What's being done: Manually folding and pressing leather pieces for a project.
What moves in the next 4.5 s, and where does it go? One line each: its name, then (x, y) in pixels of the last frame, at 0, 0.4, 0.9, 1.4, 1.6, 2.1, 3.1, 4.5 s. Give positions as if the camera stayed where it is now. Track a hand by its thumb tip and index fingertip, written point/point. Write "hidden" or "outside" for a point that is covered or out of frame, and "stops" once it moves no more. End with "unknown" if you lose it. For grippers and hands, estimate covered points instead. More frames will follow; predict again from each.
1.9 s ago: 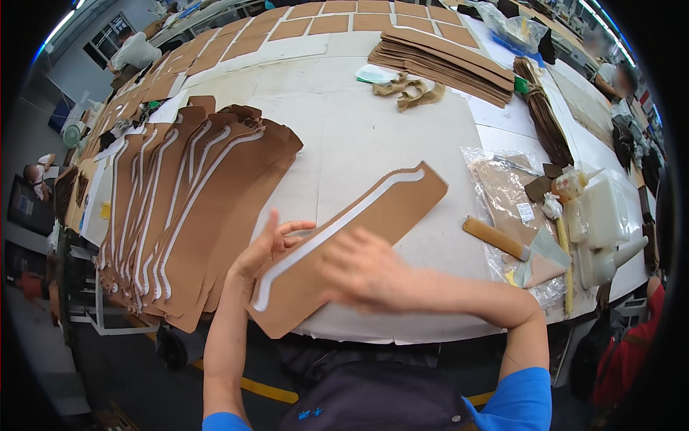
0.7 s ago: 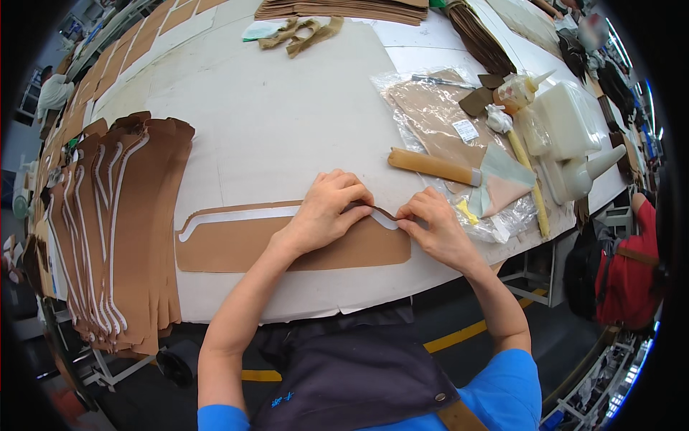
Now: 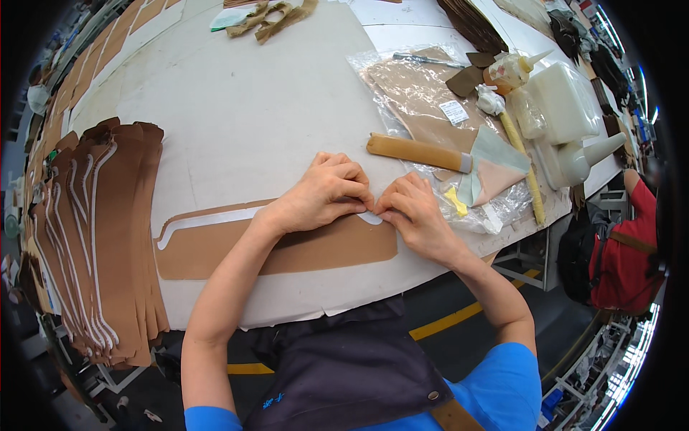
brown leather piece with white tape: (278, 241) (278, 242) (274, 239) (273, 240) (274, 236) (309, 250) (307, 248) (316, 251)
left hand: (364, 212)/(367, 210) (361, 212)/(365, 211) (342, 236)/(352, 212) (338, 232)/(347, 212) (334, 233)/(344, 218) (242, 266)/(238, 254) (241, 254)/(215, 231) (224, 249)/(214, 227)
right hand: (384, 216)/(383, 213) (392, 224)/(382, 217) (392, 225)/(374, 205) (393, 235)/(375, 211) (402, 229)/(386, 210) (353, 213)/(348, 206) (239, 217)/(231, 219) (250, 221)/(222, 227)

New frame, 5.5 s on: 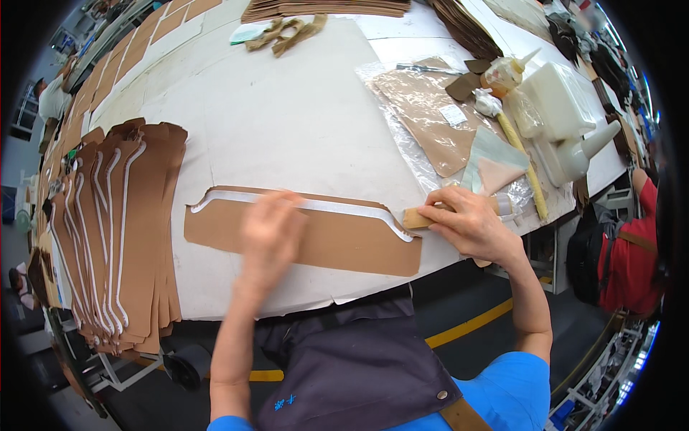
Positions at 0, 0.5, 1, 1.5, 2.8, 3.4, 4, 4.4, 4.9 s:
brown leather piece with white tape: (305, 233) (301, 240) (301, 245) (302, 244) (294, 246) (291, 246) (288, 242) (302, 271) (301, 272)
flat tan folding tool with grey tip: (459, 212) (446, 223) (440, 214) (428, 197) (352, 167) (293, 155) (245, 146) (298, 184) (285, 178)
left hand: (297, 217)/(298, 201) (374, 262)/(379, 237) (375, 268)/(382, 241) (375, 269)/(378, 241) (334, 261)/(321, 230) (287, 247)/(269, 218) (260, 234)/(230, 205) (299, 271)/(269, 238) (299, 268)/(267, 233)
right hand: (436, 225)/(424, 209) (422, 249)/(407, 238) (422, 246)/(405, 234) (411, 236)/(397, 228) (348, 208)/(344, 212) (296, 193)/(286, 198) (248, 183)/(244, 186) (306, 216)/(286, 218) (300, 209)/(278, 214)

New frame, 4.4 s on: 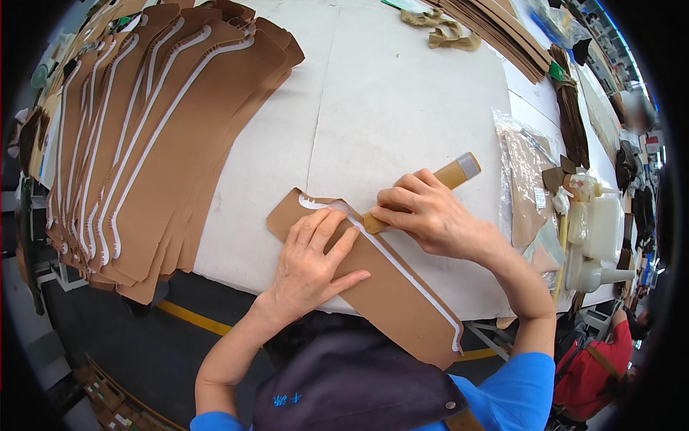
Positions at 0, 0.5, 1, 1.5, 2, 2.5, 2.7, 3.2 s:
brown leather piece with white tape: (368, 275) (367, 275) (363, 275) (365, 273) (371, 275) (374, 280) (377, 280) (389, 288)
flat tan folding tool with grey tip: (421, 194) (410, 181) (396, 163) (368, 144) (385, 151) (413, 180) (425, 173) (481, 164)
left hand: (363, 272)/(352, 226) (361, 268)/(349, 219) (357, 263)/(347, 217) (347, 259)/(341, 221) (332, 240)/(326, 223) (330, 234)/(333, 226) (332, 241)/(338, 230) (339, 222)/(345, 205)
right hand: (398, 223)/(379, 216) (394, 212)/(373, 207) (381, 200)/(362, 197) (362, 193)/(351, 197) (343, 176)/(331, 163) (371, 186)/(363, 167) (382, 169)/(376, 152) (494, 243)/(498, 230)

